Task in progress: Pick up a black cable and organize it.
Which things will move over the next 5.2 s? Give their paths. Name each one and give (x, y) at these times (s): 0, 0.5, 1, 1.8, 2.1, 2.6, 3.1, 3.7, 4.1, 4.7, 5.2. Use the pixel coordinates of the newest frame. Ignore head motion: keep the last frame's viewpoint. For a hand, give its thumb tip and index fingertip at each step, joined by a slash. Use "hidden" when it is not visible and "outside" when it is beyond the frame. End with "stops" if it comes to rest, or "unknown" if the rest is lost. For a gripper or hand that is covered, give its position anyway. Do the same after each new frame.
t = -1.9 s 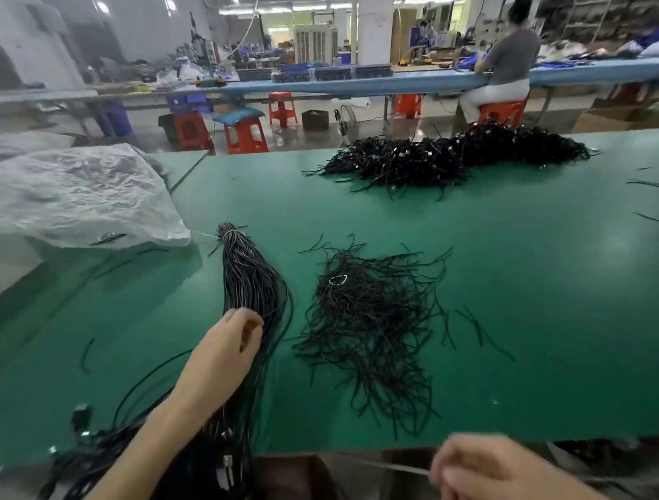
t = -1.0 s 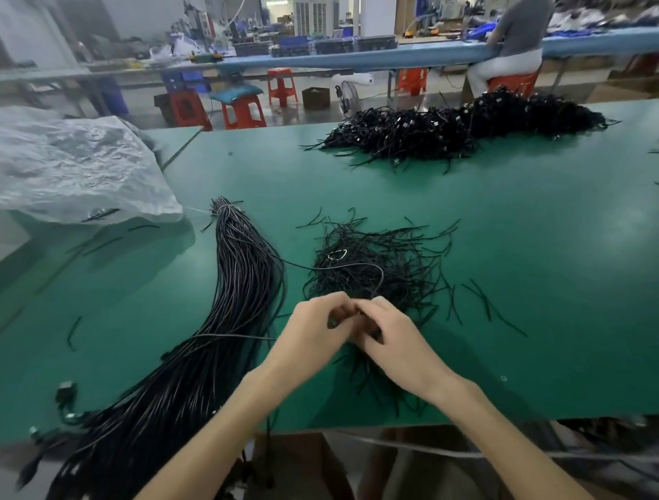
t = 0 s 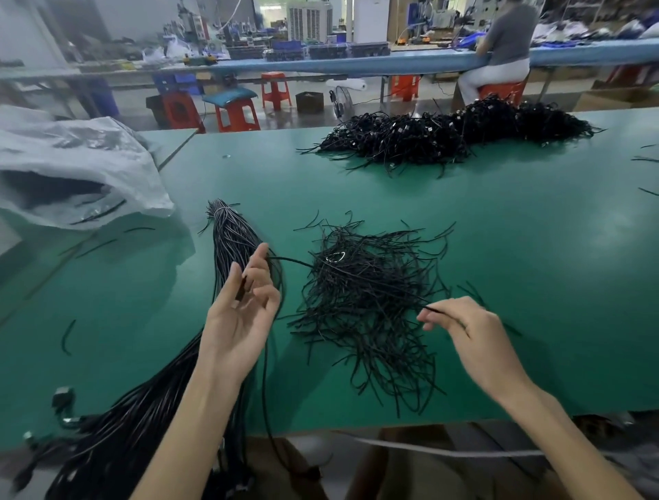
black USB cable: (355, 279) (306, 318) (313, 331) (351, 316) (346, 343) (320, 328) (330, 332) (342, 319) (309, 310) (315, 315) (324, 316)
left hand: (245, 268)/(272, 254) (265, 262)/(271, 276) (250, 243)/(279, 263) (368, 328)/(379, 337) (348, 299)/(389, 309) (283, 267)/(306, 283) (323, 287)/(363, 292) (353, 305)/(379, 349) (288, 267)/(324, 262) (314, 278)/(350, 290) (336, 327)/(361, 317)
right hand: (433, 316)/(419, 319) (370, 370)/(366, 327) (340, 333)/(336, 367) (355, 284)/(371, 327) (345, 291)/(360, 329) (349, 323)/(369, 360) (339, 295)/(349, 340) (350, 265)/(379, 307) (334, 309)/(340, 341) (308, 326)/(309, 301) (323, 340)/(325, 314)

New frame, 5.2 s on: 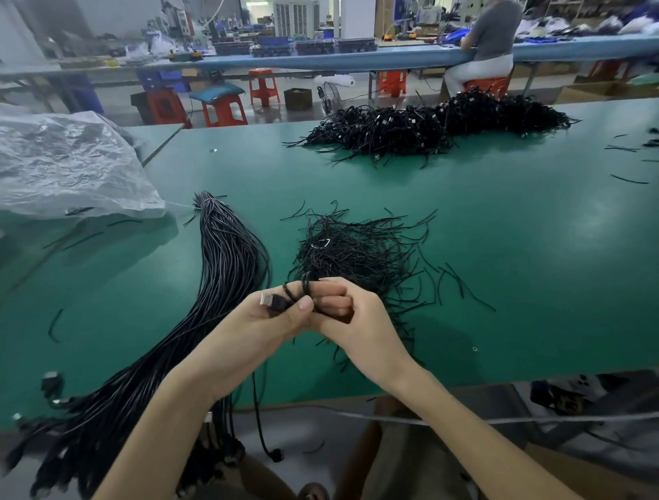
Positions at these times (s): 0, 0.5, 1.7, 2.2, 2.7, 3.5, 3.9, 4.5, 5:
black USB cable: (304, 291) (318, 289) (318, 333) (327, 330) (303, 294) (304, 292) (301, 294) (305, 302) (307, 301)
black twist tie: hidden hidden hidden hidden hidden (327, 285) (338, 275) (309, 305) (305, 309)
left hand: (315, 300)/(339, 291) (313, 298)/(324, 284) (332, 335)/(311, 360) (322, 325)/(318, 354) (296, 294)/(302, 321) (298, 292)/(294, 324) (298, 292)/(293, 324) (300, 295)/(299, 326) (301, 293)/(309, 334)
right hand: (303, 313)/(306, 289) (308, 308)/(311, 287) (343, 344)/(330, 343) (327, 328)/(327, 321) (350, 291)/(369, 292) (324, 284)/(330, 291) (340, 268)/(348, 277) (311, 301)/(315, 309) (305, 304)/(323, 307)

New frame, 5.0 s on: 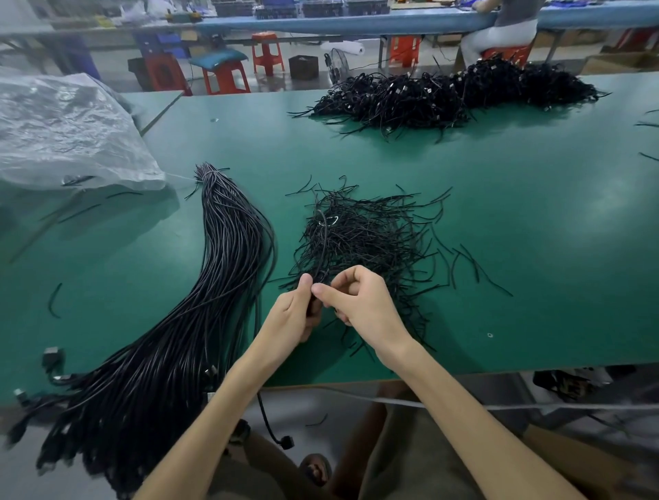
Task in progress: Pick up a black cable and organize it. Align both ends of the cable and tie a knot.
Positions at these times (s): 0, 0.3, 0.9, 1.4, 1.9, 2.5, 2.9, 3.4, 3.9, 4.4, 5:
black USB cable: (315, 281) (316, 285) (311, 296) (305, 295) (318, 273) (345, 265) (349, 270) (333, 315) (464, 233) (483, 250) (483, 250)
black USB cable: hidden hidden hidden hidden hidden hidden hidden hidden hidden (262, 274) (387, 281)
black twist tie: (313, 290) (308, 299) (305, 303) (304, 301) (327, 271) (339, 275) (350, 274) (415, 250) (466, 230) (469, 237) (473, 245)
left hand: (309, 273)/(317, 316) (304, 279)/(314, 309) (299, 290)/(294, 316) (295, 287)/(291, 315) (297, 277)/(314, 264) (336, 251)/(330, 274) (332, 272)/(339, 266) (355, 273)/(328, 319) (256, 283)/(238, 273) (261, 272)/(246, 292) (346, 314)/(341, 332)
right hand: (313, 284)/(332, 288) (308, 293)/(328, 280) (299, 311)/(310, 296) (307, 305)/(315, 313) (335, 269)/(339, 281) (344, 277)/(349, 289) (354, 281)/(357, 286) (346, 293)/(355, 304) (466, 225)/(462, 239) (451, 255)/(449, 251) (403, 243)/(384, 250)

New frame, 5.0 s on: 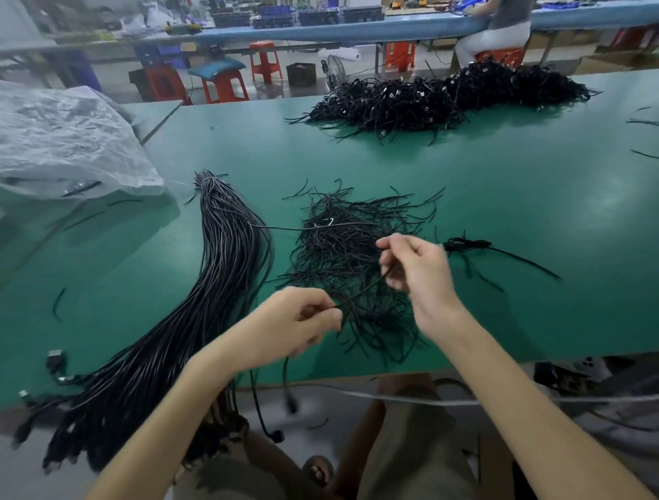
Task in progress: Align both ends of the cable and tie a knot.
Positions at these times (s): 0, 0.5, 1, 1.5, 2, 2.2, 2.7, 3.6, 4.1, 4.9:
black USB cable: (379, 278) (356, 283) (357, 252) (361, 255) (333, 318) (339, 303) (298, 277) (279, 274) (303, 283) (299, 299)
left hand: (339, 311)/(335, 328) (260, 248)/(278, 240) (254, 226)/(271, 245) (243, 216)/(287, 240) (328, 310)/(326, 366) (351, 328)/(353, 358) (275, 242)/(330, 234) (246, 236)/(301, 225) (317, 278)/(342, 318) (261, 238)/(270, 257)
right hand: (394, 241)/(376, 249) (418, 261)/(401, 268) (389, 286)/(399, 248) (385, 291)/(386, 292) (322, 318)/(347, 335) (326, 281)/(369, 313) (314, 280)/(341, 333) (313, 267)/(340, 318) (319, 227)/(342, 280) (281, 305)/(292, 273)

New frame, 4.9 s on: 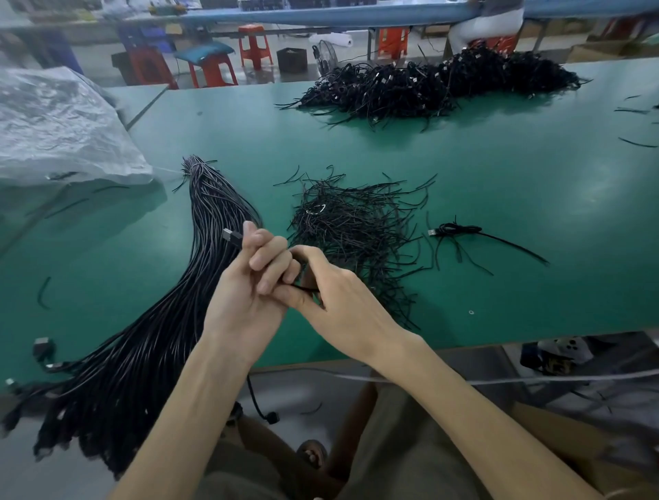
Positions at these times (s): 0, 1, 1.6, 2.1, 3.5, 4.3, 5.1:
black USB cable: (293, 282) (295, 281) (302, 264) (307, 282) (285, 247) (288, 250) (292, 251)
left hand: (254, 220)/(264, 239) (293, 269)/(302, 291) (290, 261)/(308, 282) (303, 289)/(306, 285) (283, 252)/(287, 277) stops
right hand: (275, 288)/(286, 257) (299, 305)/(291, 274) (291, 282)/(300, 254) (306, 298)/(301, 263) (338, 247)/(355, 244) (345, 249)/(367, 241) (315, 251)/(317, 258)

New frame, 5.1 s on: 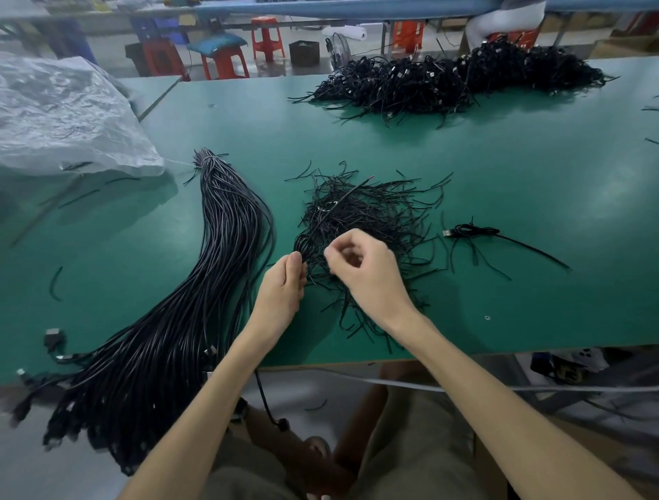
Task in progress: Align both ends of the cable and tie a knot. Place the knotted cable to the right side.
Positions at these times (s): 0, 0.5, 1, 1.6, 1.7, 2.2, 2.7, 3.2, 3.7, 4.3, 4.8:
black USB cable: (304, 248) (308, 253) (310, 257) (314, 267) (316, 265) (310, 268) (304, 266) (309, 262) (327, 248) (341, 240) (331, 249)
black twist tie: (327, 250) (318, 260) (309, 269) (304, 278) (305, 276) (301, 275) (304, 274) (309, 270) (336, 248) (341, 251) (329, 256)
left hand: (297, 252)/(301, 279) (296, 249)/(302, 278) (300, 249)/(310, 283) (305, 251)/(329, 282) (304, 250)/(312, 293) (297, 260)/(293, 287) (293, 262)/(283, 283) (296, 256)/(293, 287) (313, 254)/(327, 240) (329, 239)/(325, 260) (322, 235)/(314, 244)
right hand: (328, 250)/(330, 257) (321, 257)/(323, 265) (311, 268)/(322, 267) (300, 284)/(303, 266) (302, 281)/(313, 275) (295, 278)/(308, 260) (307, 275)/(316, 282) (311, 268)/(319, 282) (343, 250)/(347, 261) (333, 256)/(348, 270) (332, 259)/(339, 271)

